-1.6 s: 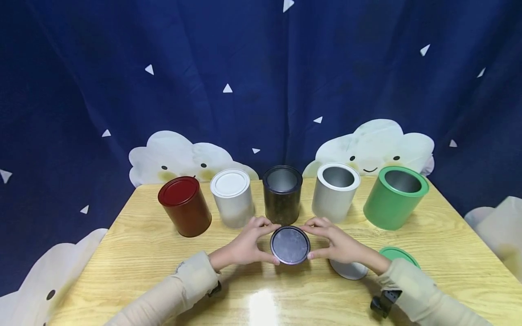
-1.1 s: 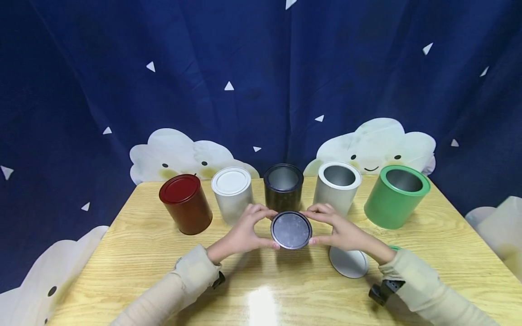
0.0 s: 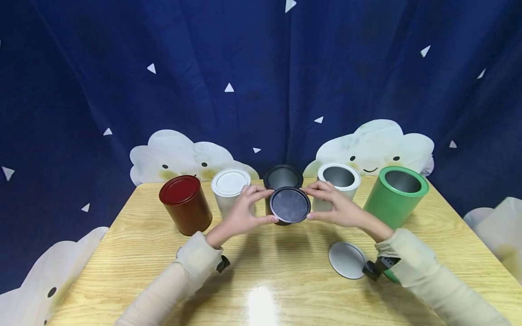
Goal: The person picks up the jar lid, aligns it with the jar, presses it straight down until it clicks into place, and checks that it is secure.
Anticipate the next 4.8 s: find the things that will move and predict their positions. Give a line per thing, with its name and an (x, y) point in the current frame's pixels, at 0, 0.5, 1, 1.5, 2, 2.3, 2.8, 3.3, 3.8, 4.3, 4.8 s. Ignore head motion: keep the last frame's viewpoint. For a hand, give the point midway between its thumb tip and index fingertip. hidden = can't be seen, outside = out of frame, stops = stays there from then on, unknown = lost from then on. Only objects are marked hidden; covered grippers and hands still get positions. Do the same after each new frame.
black round lid: (290, 205) (290, 197) (289, 188) (288, 181) (288, 175) (287, 173) (285, 175) (284, 178) stops
left hand: (279, 206) (279, 198) (279, 190) (279, 182) (278, 176) (278, 174) (276, 174) (275, 177) stops
right hand: (306, 204) (306, 197) (306, 188) (304, 181) (303, 175) (302, 172) (300, 175) (298, 177) stops

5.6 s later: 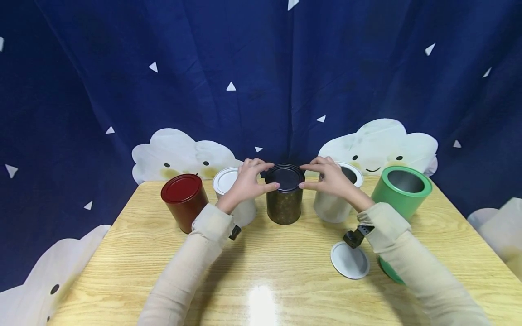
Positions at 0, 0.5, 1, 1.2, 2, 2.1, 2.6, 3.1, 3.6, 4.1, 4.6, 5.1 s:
white round lid: (350, 260) (350, 260) (350, 260) (350, 260) (350, 260) (350, 260) (350, 260) (352, 262) (353, 260) (355, 247) (360, 223) (359, 206)
left hand: (278, 176) (280, 184) (300, 203) (312, 215) (339, 257) (339, 256) (340, 262) (342, 262) (344, 259) (346, 244) (349, 222) (347, 204)
right hand: (303, 177) (316, 186) (340, 198) (349, 206) (361, 258) (361, 258) (362, 262) (361, 261) (363, 259) (365, 248) (372, 226) (371, 209)

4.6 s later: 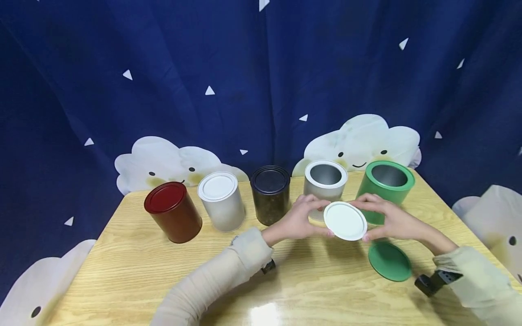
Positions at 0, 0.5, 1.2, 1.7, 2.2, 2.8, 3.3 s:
white round lid: (345, 221) (342, 204) (336, 180) (333, 169) (331, 165) (326, 168) (326, 171)
left hand: (334, 220) (331, 203) (324, 182) (323, 170) (320, 167) (316, 168) (317, 171)
right hand: (357, 223) (355, 206) (347, 182) (345, 170) (341, 166) (336, 169) (336, 171)

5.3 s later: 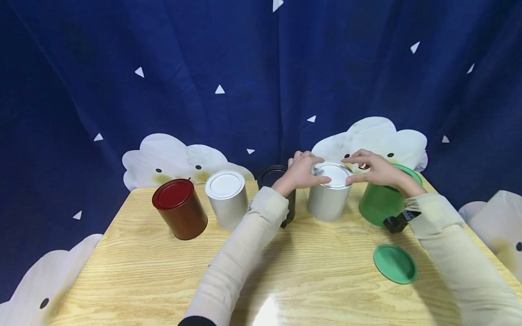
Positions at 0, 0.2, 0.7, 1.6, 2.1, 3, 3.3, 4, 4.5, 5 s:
left hand: (329, 171) (331, 170) (337, 177) (359, 197) (376, 226) (384, 252) (383, 256) (384, 262) (382, 263) (388, 265)
right hand: (346, 171) (353, 171) (369, 177) (411, 202) (415, 223) (414, 258) (412, 259) (406, 261) (404, 262) (412, 264)

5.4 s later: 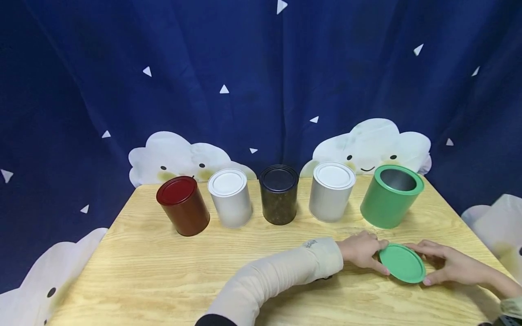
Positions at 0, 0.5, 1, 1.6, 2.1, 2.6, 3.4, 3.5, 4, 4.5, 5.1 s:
green round lid: (402, 263) (410, 248) (412, 232) (417, 226) (383, 250) (397, 260) (397, 233) (397, 232) (399, 227) (403, 217) (418, 190)
left hand: (389, 262) (398, 243) (397, 228) (402, 228) (404, 237) (402, 242) (393, 233) (394, 234) (396, 229) (400, 220) (408, 195)
right hand: (415, 262) (421, 246) (425, 231) (429, 222) (392, 229) (396, 240) (403, 220) (404, 221) (410, 224) (412, 216) (424, 189)

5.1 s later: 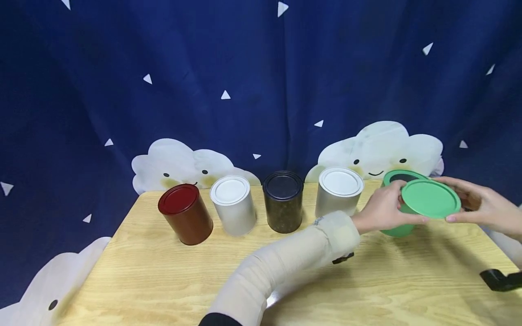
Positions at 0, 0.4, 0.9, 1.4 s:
green round lid: (431, 198) (426, 187) (416, 182) hidden
left hand: (420, 203) (419, 190) (405, 182) unknown
right hand: (437, 196) (435, 186) (424, 182) unknown

